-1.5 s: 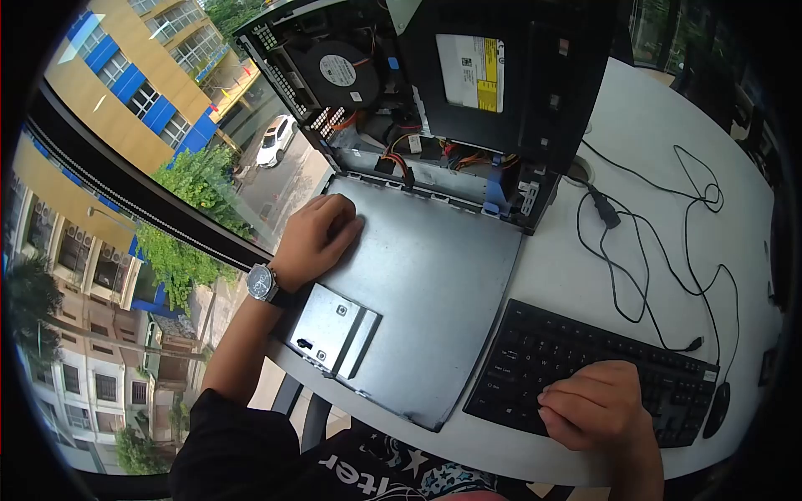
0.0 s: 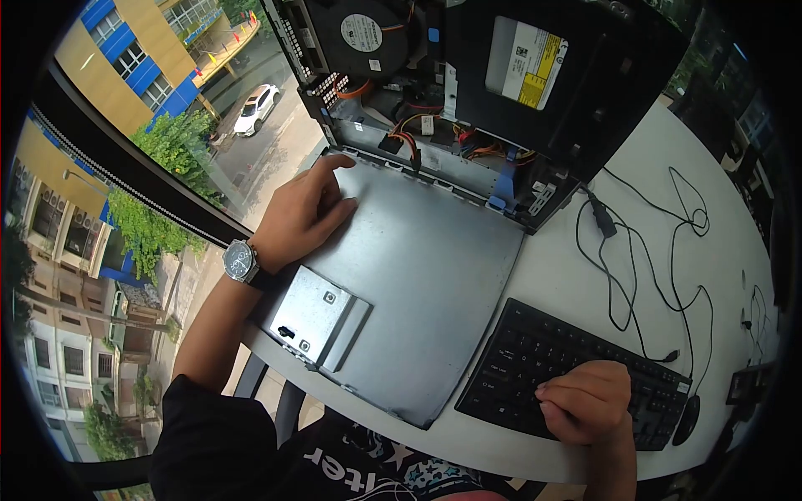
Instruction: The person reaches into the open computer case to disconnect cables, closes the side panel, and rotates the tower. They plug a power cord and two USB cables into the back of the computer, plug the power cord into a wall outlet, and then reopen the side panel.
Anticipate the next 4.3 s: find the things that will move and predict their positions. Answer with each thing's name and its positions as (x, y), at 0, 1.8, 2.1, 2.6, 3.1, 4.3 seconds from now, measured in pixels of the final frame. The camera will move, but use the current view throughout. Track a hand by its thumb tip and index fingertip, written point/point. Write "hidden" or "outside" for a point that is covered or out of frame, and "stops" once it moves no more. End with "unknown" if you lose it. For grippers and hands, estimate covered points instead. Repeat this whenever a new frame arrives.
left hand: (348, 203)/(345, 187) (348, 204)/(356, 183) (344, 178)/(343, 152) (366, 102)/(355, 104) (369, 97)/(354, 101) (363, 93)/(350, 90)
right hand: (543, 396)/(548, 396) (542, 398)/(548, 396) (542, 396)/(547, 394) (599, 401)/(606, 396) unknown

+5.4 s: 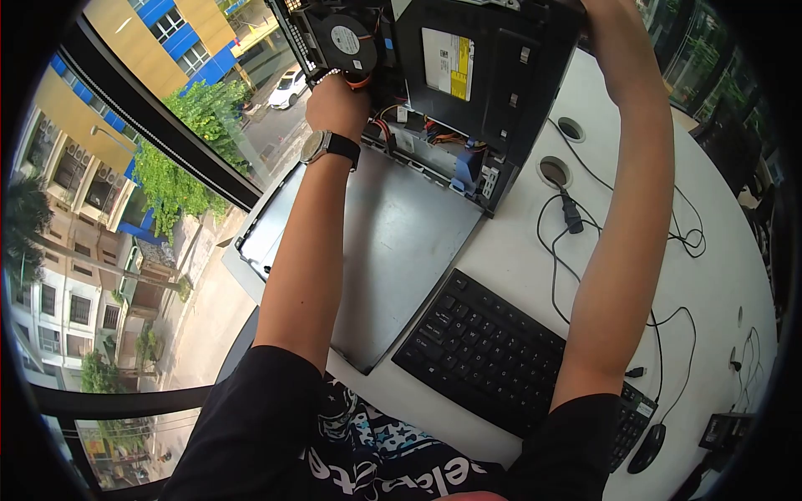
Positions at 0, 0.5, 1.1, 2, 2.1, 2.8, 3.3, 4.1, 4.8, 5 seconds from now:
black desktop computer tower: (411, 78) (411, 78) (411, 80) (410, 78) (409, 80) (417, 74) (425, 86) (431, 77) (421, 74) (418, 73)
left hand: (359, 87)/(348, 88) (362, 83)/(349, 88) (354, 92)/(343, 87) (341, 101)/(332, 86) (324, 110)/(318, 91) (332, 33)/(340, 20) (351, 36)/(377, 18) (367, 8)/(367, 10) (375, 1)/(377, 3) (375, 5)/(383, 3)

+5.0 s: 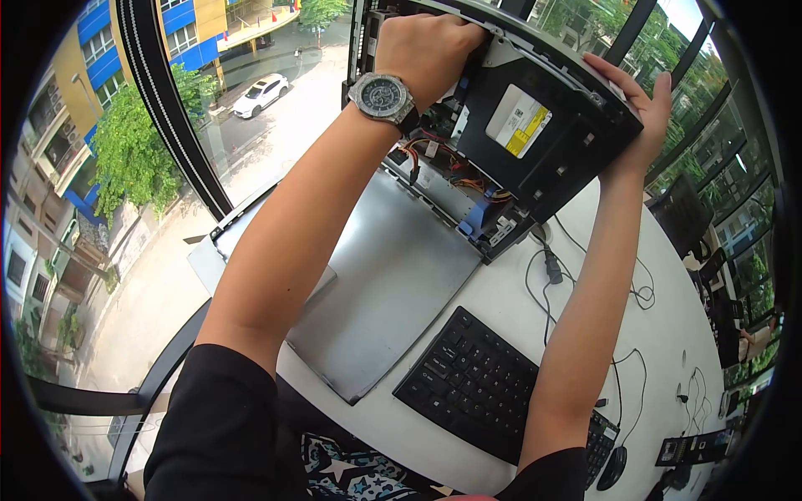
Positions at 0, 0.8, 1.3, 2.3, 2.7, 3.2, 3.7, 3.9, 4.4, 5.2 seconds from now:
left hand: (456, 42)/(463, 43) (468, 39)/(463, 43) (463, 52)/(478, 30) (455, 54)/(467, 33) (439, 62)/(481, 37) (458, 48)/(468, 40) (462, 43)/(454, 47) (464, 40)/(453, 47) (469, 39)/(457, 46) (461, 45)/(451, 48)

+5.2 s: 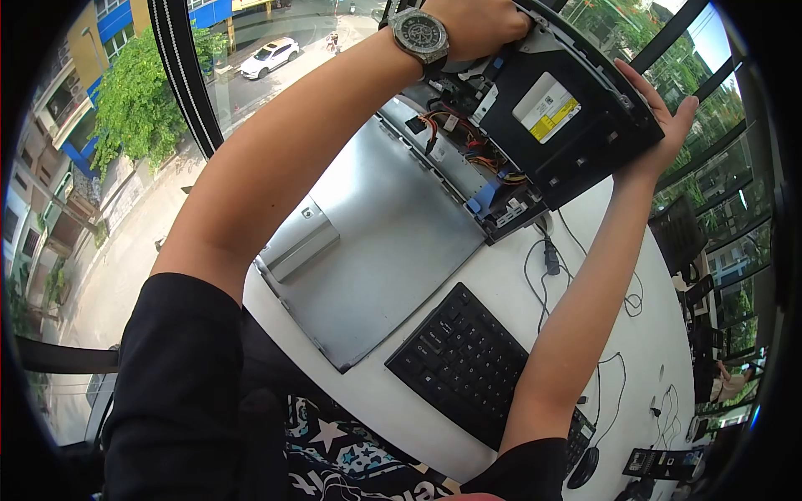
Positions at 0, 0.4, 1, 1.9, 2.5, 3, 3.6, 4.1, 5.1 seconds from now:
left hand: (499, 27)/(488, 29) (499, 27)/(489, 29) (508, 24)/(494, 28) (500, 27)/(489, 30) (479, 32)/(501, 23) (485, 43)/(512, 27) (332, 87)/(373, 68) (322, 94)/(358, 73) (405, 13)/(429, 33)
right hand: (692, 102)/(618, 62) (695, 106)/(618, 63) (696, 107)/(619, 62) (699, 111)/(619, 63) (693, 105)/(621, 64) (695, 108)/(622, 64) (691, 111)/(624, 72) (684, 105)/(624, 70) (375, 96)/(388, 96)

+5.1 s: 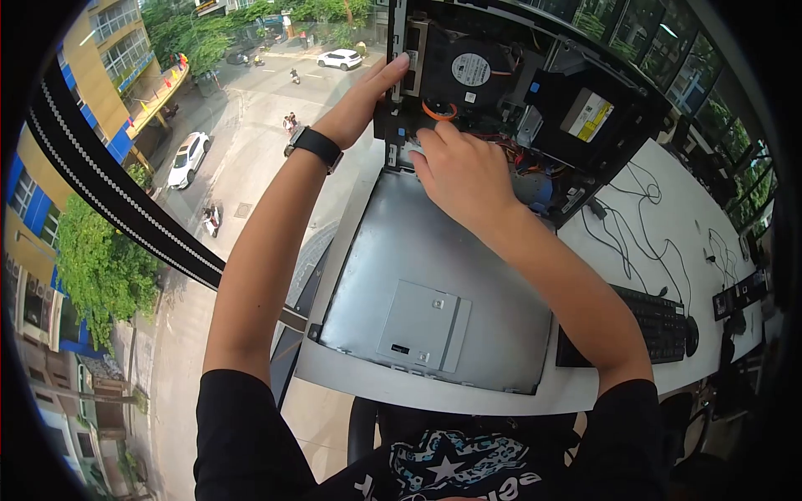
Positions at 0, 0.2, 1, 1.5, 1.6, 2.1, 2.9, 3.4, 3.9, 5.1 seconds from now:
black desktop computer tower: (520, 113) (520, 113) (516, 106) (510, 100) (510, 100) (518, 102) stops
left hand: (404, 59)/(417, 67) (401, 62)/(418, 69) (401, 67)/(413, 61) (402, 71)/(412, 59) (401, 71)/(411, 58) (402, 71)/(414, 61) (403, 79)/(407, 60) stops
right hand: (420, 160)/(433, 154) (411, 150)/(426, 150) (427, 148)/(422, 129) (424, 130)/(431, 125) (424, 131)/(433, 127) (428, 132)/(442, 136) (422, 124)/(429, 125) (423, 124)/(431, 123) (423, 128)/(430, 130) (425, 125)/(433, 131)

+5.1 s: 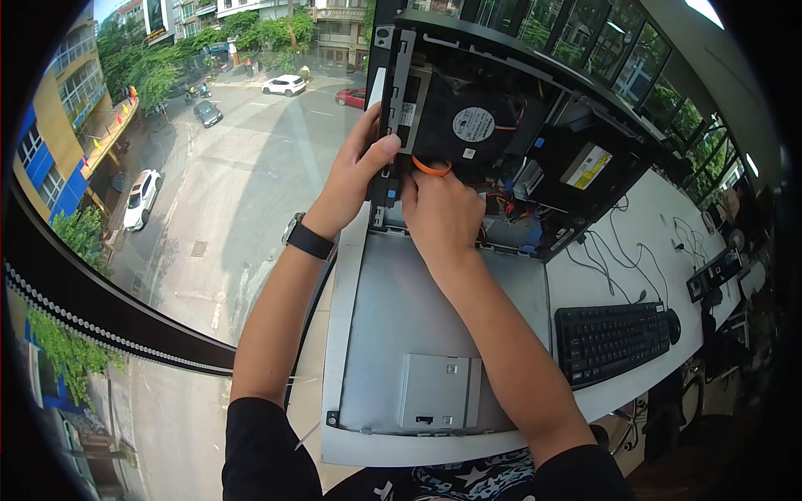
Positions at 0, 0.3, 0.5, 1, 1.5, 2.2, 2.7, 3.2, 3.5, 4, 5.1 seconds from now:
black desktop computer tower: (518, 150) (518, 151) (517, 152) (518, 151) (516, 153) (517, 152) (517, 151) (516, 153) (516, 152) (518, 150) (610, 195)
left hand: (397, 139)/(391, 107) (397, 139)/(391, 108) (396, 139)/(390, 107) (397, 141)/(391, 107) (398, 140)/(393, 105) (396, 139)/(391, 104) (396, 139)/(390, 104) (397, 139)/(387, 103) (397, 139)/(386, 103) (395, 139)/(388, 105) (418, 174)/(392, 172)
right hand: (412, 179)/(421, 185) (408, 176)/(417, 183) (409, 174)/(417, 181) (410, 173)/(419, 181) (410, 170)/(421, 178) (411, 171)/(423, 174) (421, 177)/(423, 178) (422, 189)/(425, 176) (420, 185)/(418, 177) (443, 245)/(440, 227) (665, 144)/(636, 107)

